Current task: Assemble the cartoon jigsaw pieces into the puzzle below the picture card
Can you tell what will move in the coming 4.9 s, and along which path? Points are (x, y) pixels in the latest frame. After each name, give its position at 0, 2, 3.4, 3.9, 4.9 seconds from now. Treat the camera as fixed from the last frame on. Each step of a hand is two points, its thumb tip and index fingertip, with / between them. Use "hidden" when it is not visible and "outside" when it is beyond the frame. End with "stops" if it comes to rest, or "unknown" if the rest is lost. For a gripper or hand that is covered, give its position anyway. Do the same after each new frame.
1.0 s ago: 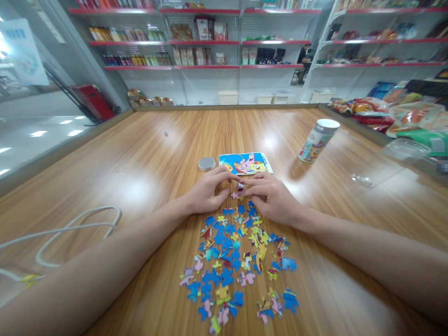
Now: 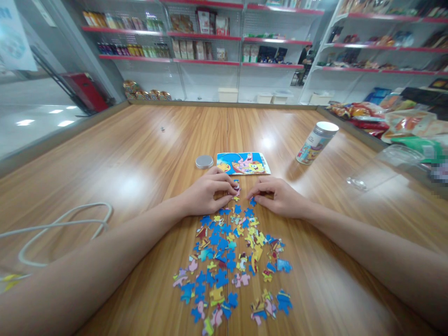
left hand: (233, 198)/(240, 197) (221, 179)/(225, 180) (224, 183)/(231, 188) stops
right hand: (255, 198)/(248, 200) (246, 311)/(258, 328) (268, 245)/(276, 251) (248, 276)/(251, 272) (270, 293)/(274, 278)

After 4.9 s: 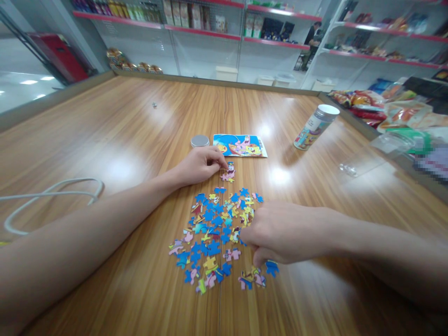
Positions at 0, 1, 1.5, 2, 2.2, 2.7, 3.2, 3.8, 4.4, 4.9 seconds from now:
left hand: (222, 165)/(227, 170) (221, 165)/(228, 171) (221, 165)/(227, 171) (221, 165)/(228, 169) (225, 168)/(230, 171) (230, 174)/(234, 175) (231, 178)/(233, 179) stops
right hand: (259, 262)/(264, 250) (258, 282)/(252, 262) (262, 261)/(252, 264) unknown

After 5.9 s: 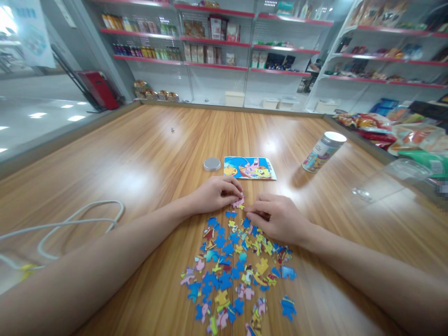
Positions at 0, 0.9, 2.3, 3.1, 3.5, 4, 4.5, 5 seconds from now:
left hand: (240, 199)/(244, 200) (241, 199)/(244, 201) (266, 230)/(249, 249) (255, 204)/(249, 205) (257, 209)/(246, 221) (247, 209)/(248, 210) (261, 232)/(248, 240) (241, 204)/(243, 204)
right hand: (249, 214)/(249, 218) (240, 235)/(232, 227) (271, 244)/(255, 227) (266, 211)/(250, 191) (264, 217)/(252, 194) (264, 219)/(257, 203) (263, 249)/(254, 231) (259, 217)/(256, 186)

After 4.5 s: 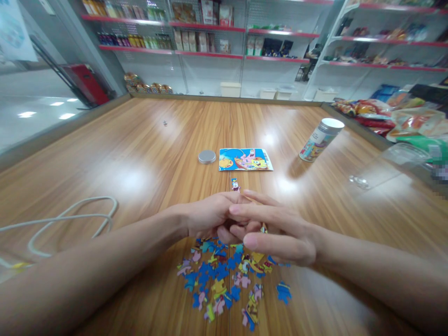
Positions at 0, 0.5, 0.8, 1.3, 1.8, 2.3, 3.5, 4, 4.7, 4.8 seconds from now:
left hand: (256, 221)/(242, 230) (237, 195)/(240, 196) (250, 191)/(243, 174) (246, 201)/(242, 202) (252, 214)/(254, 219) (252, 216)/(257, 221) (247, 207)/(263, 201) (254, 223)/(264, 202) (250, 215)/(269, 184) (245, 199)/(263, 174)
right hand: (257, 238)/(245, 219) (255, 207)/(249, 175) (258, 200)/(272, 148) (258, 208)/(262, 174) (250, 223)/(233, 221) (257, 231)/(240, 229) (250, 212)/(242, 219) (259, 200)/(256, 203) (249, 207)/(252, 216) (249, 200)/(251, 209)

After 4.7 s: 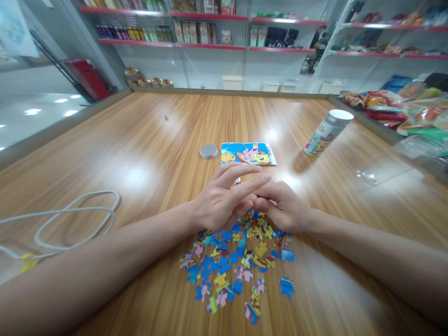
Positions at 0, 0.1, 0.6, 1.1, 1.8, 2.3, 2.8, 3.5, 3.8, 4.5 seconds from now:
left hand: (253, 210)/(274, 178) (248, 194)/(268, 167) (239, 182)/(259, 174) (220, 168)/(236, 170) (237, 181)/(245, 185) (237, 182)/(245, 185) (232, 176)/(243, 170) (236, 181)/(243, 182) (236, 181)/(243, 181) (244, 180)/(246, 186)
right hand: (252, 201)/(255, 210) (252, 195)/(254, 204) (248, 197)/(243, 196) (263, 184)/(259, 201) (255, 206)/(268, 222) (247, 220)/(263, 226) (248, 215)/(258, 222) (247, 225)/(247, 229) (251, 216)/(245, 220) (262, 203)/(252, 183)

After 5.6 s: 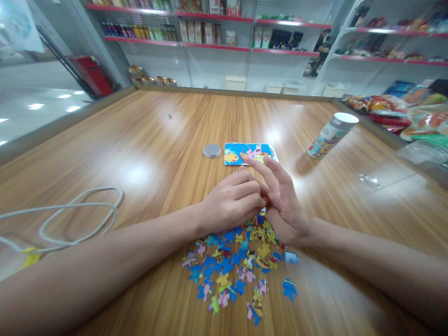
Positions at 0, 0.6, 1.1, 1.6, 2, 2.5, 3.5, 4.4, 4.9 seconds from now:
left hand: (265, 205)/(264, 208) (266, 202)/(259, 209) (267, 201)/(266, 202) (267, 200)/(266, 202) (267, 197)/(265, 198) (267, 196)/(266, 200) (268, 195)/(263, 201) (265, 189)/(264, 193) (266, 193)/(262, 201)
right hand: (258, 207)/(267, 162) (257, 207)/(264, 165) (259, 211)/(269, 164) (260, 223)/(265, 167) (263, 223)/(269, 163) (261, 224)/(269, 160) (262, 226)/(264, 165) (263, 221)/(275, 144) (264, 221)/(268, 150)

